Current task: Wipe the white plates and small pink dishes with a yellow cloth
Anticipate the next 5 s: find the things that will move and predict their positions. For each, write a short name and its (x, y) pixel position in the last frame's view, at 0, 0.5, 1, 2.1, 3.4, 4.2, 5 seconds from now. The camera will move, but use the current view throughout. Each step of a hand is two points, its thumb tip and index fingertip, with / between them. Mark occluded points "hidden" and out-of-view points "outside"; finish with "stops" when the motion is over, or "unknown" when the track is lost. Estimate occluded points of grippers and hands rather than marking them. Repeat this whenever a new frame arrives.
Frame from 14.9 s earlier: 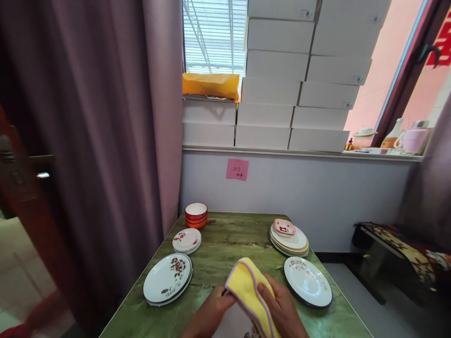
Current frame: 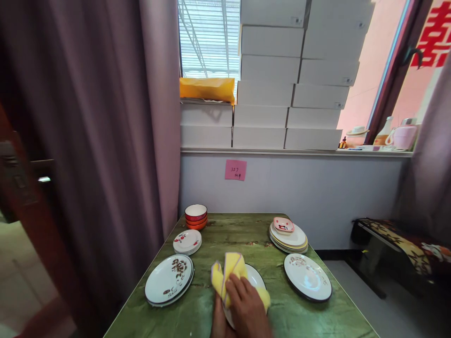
white plate with brown flowers and dark rim: (247, 291) (242, 293) (242, 299) (246, 297) hidden (244, 304) (254, 333)
yellow cloth with purple trim: (233, 277) (252, 302) (257, 278) (238, 281) (238, 293) (251, 268) (252, 292)
left hand: (221, 286)/(236, 277) (225, 286)/(245, 280) (223, 285)/(241, 277) (225, 287)/(246, 283) unknown
right hand: (236, 297)/(227, 281) (252, 330)/(244, 308) (261, 302)/(255, 283) (238, 307)/(233, 284) (239, 318)/(234, 297) (254, 283)/(253, 265) (263, 283)/(262, 263)

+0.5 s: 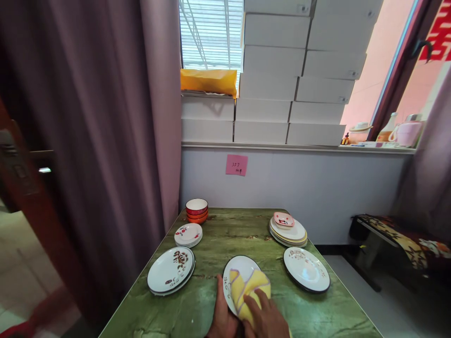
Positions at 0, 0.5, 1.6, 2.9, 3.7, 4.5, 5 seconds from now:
white plate with brown flowers and dark rim: (242, 284) (242, 290) (245, 288) hidden (243, 294) (254, 320) (257, 331)
yellow cloth with purple trim: (251, 292) (257, 269) (238, 272) (238, 284) (251, 260) (252, 283) (247, 295)
right hand: (251, 318)/(244, 298) (260, 292)/(255, 274) (238, 297)/(233, 275) (239, 307)/(234, 288) (253, 274)/(253, 257) (263, 274)/(262, 255) (252, 297)/(256, 289)

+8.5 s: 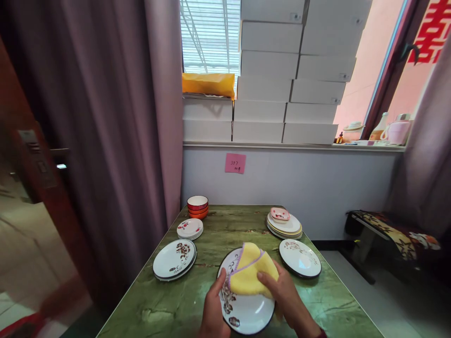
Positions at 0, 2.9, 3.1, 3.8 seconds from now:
white plate with brown flowers and dark rim: (246, 296) hidden (240, 312) (232, 288)
yellow cloth with purple trim: (252, 270) (238, 284) (240, 273) (250, 287)
right hand: (258, 274)/(255, 263) (239, 315)/(237, 292) (240, 300)/(238, 275) (258, 322)/(246, 295)

